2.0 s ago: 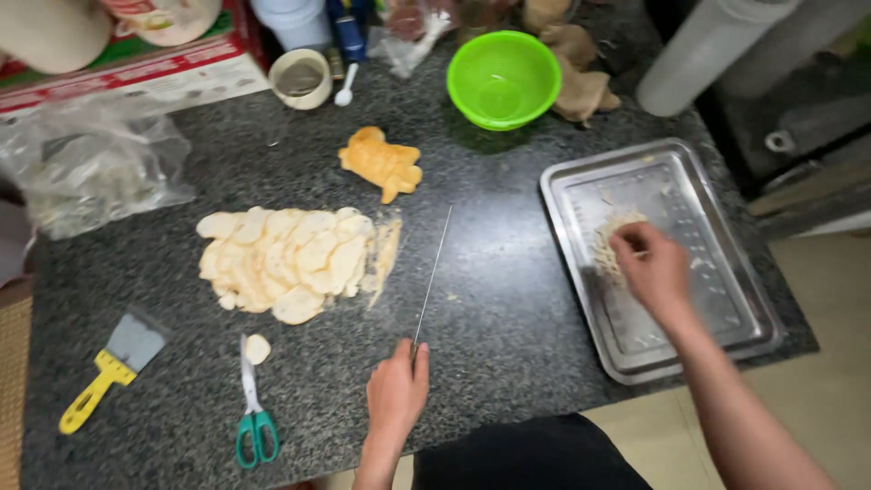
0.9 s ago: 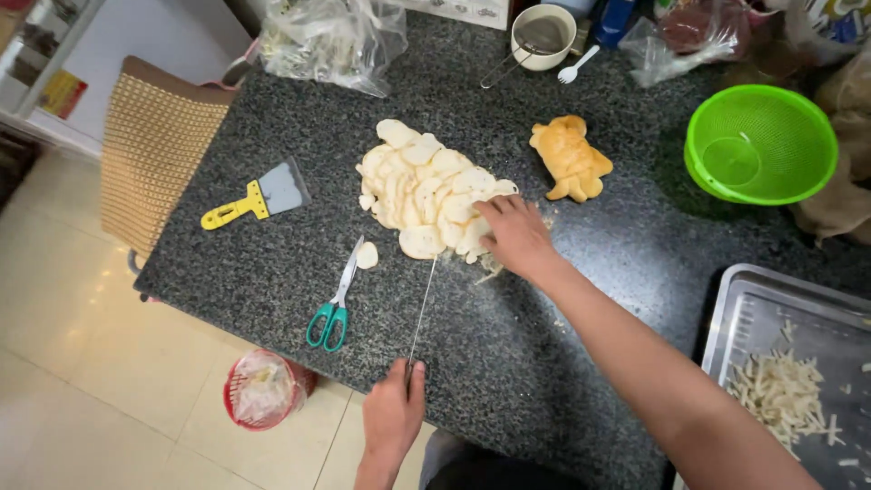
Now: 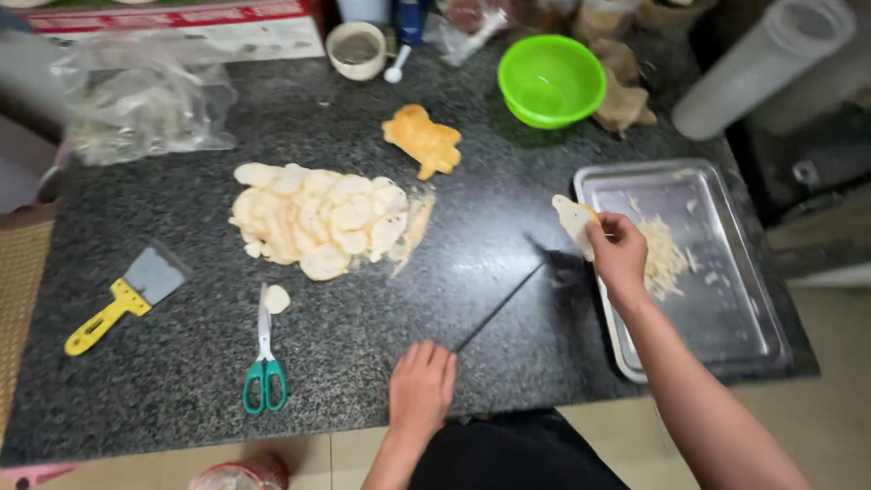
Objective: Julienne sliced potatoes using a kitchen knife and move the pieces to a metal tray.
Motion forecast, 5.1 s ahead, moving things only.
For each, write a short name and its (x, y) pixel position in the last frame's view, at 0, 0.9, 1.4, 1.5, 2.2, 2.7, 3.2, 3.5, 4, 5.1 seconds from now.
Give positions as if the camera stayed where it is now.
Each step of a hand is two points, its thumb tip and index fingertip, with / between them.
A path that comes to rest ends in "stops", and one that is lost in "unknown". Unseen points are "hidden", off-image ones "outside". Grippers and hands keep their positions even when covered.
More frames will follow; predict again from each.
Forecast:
long kitchen knife: (491, 314) (466, 270) (413, 277) (401, 263) (421, 281) (443, 299) (446, 293) (441, 314) (445, 305) (447, 301)
pale potato slice: (576, 222) (551, 292) (524, 290) (517, 288) (473, 262) (466, 256) (466, 256) (467, 257) (470, 260) (472, 265)
left hand: (454, 358)/(444, 361) (447, 313)/(443, 314) (384, 324)/(381, 325) (378, 306)/(374, 307) (414, 345)/(399, 342) (433, 359)/(423, 365) (434, 353)/(423, 361) (426, 380)/(414, 386) (433, 367)/(420, 375) (434, 363)/(422, 368)
right hand: (591, 223)/(594, 219) (565, 290)/(570, 282) (521, 303)/(530, 274) (515, 300)/(519, 275) (470, 269)/(469, 256) (462, 261)/(460, 252) (462, 259)/(461, 252) (462, 260)/(460, 253) (463, 260)/(463, 253) (467, 265)/(467, 256)

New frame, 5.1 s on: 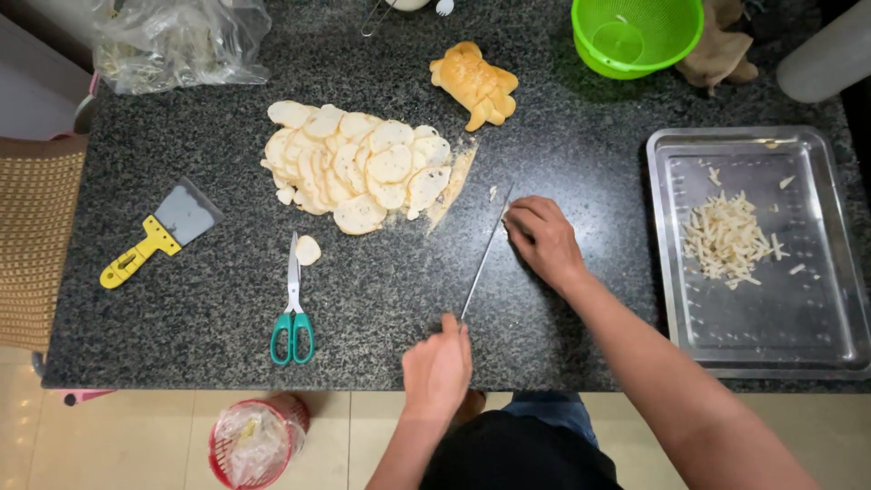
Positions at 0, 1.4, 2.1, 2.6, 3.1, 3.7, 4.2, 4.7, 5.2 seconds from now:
left hand: (464, 327)/(451, 330) (469, 327)/(455, 334) (464, 344)/(450, 350) (461, 331)/(450, 338) (467, 333)/(454, 339) (465, 331)/(453, 336) (473, 330)/(458, 335) (467, 335)/(453, 341) (473, 319)/(460, 327)

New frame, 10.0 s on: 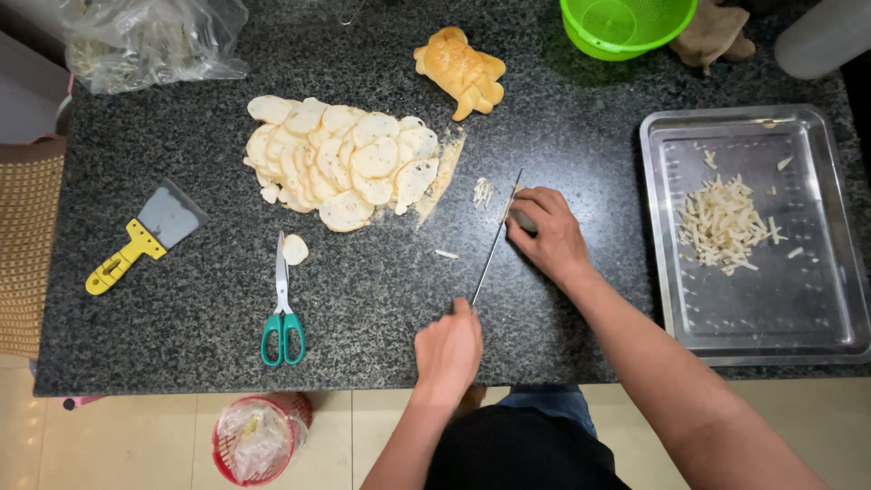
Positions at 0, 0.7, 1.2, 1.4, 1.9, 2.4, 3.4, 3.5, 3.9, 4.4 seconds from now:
long kitchen knife: (493, 248) (485, 264) (473, 266) (489, 264) (495, 252) (487, 277) (489, 269) (491, 266) (491, 271) (474, 275)
left hand: (473, 312)/(461, 316) (466, 328)/(454, 335) (461, 330)/(449, 337) (472, 327)/(458, 330) (477, 317)/(465, 323) (471, 350)/(456, 351) (471, 333)/(458, 338) (474, 328)/(461, 334) (472, 336)/(459, 341) (458, 342)/(445, 345)

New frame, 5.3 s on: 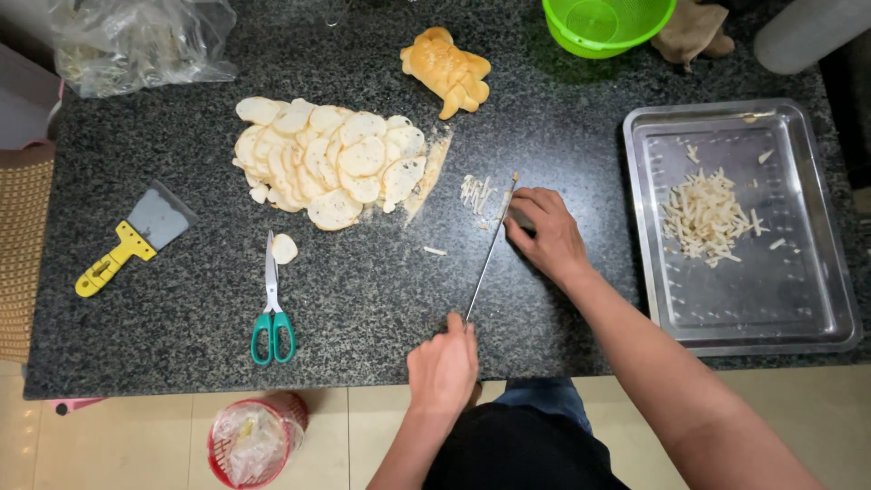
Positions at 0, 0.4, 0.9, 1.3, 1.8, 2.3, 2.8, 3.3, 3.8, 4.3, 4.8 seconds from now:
long kitchen knife: (486, 263) (488, 254) (490, 254) (472, 275) (487, 260) (482, 274) (474, 291) (489, 261) (490, 265) (491, 260) (477, 289)
left hand: (471, 326)/(457, 333) (470, 318)/(457, 326) (472, 321)/(460, 327) (457, 343)/(443, 348) (469, 326)/(456, 334) (464, 338)/(451, 342) (458, 356)/(444, 359) (471, 327)/(457, 333) (473, 327)/(459, 333) (472, 327)/(460, 327) (462, 354)/(447, 351)

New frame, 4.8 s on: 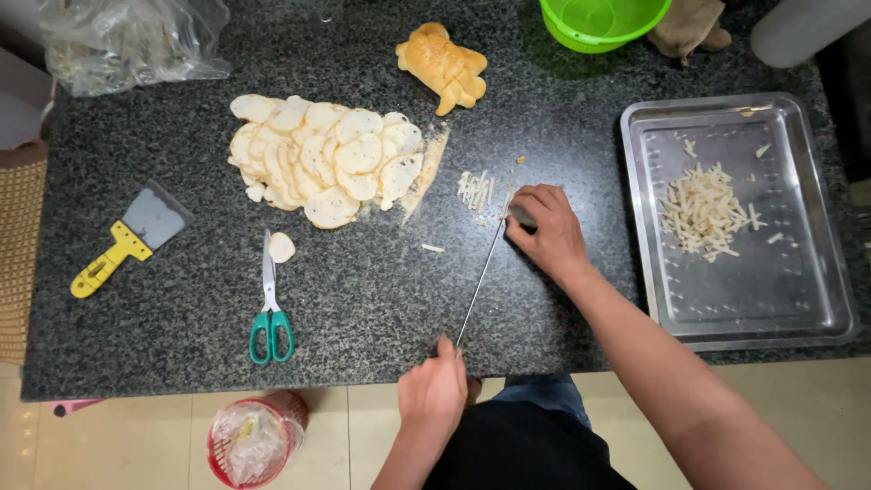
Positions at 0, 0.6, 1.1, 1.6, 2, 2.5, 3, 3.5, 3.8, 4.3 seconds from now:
long kitchen knife: (475, 287) (490, 259) (494, 252) (491, 259) (476, 269) (492, 265) (490, 269) (471, 280) (495, 262) (501, 249)
left hand: (459, 353)/(445, 350) (471, 324)/(458, 332) (475, 316)/(463, 322) (471, 325)/(460, 331) (462, 331)/(449, 337) (474, 329)/(460, 333) (472, 334)/(460, 340) (456, 343)/(443, 347) (474, 327)/(460, 332) (481, 313)/(466, 321)

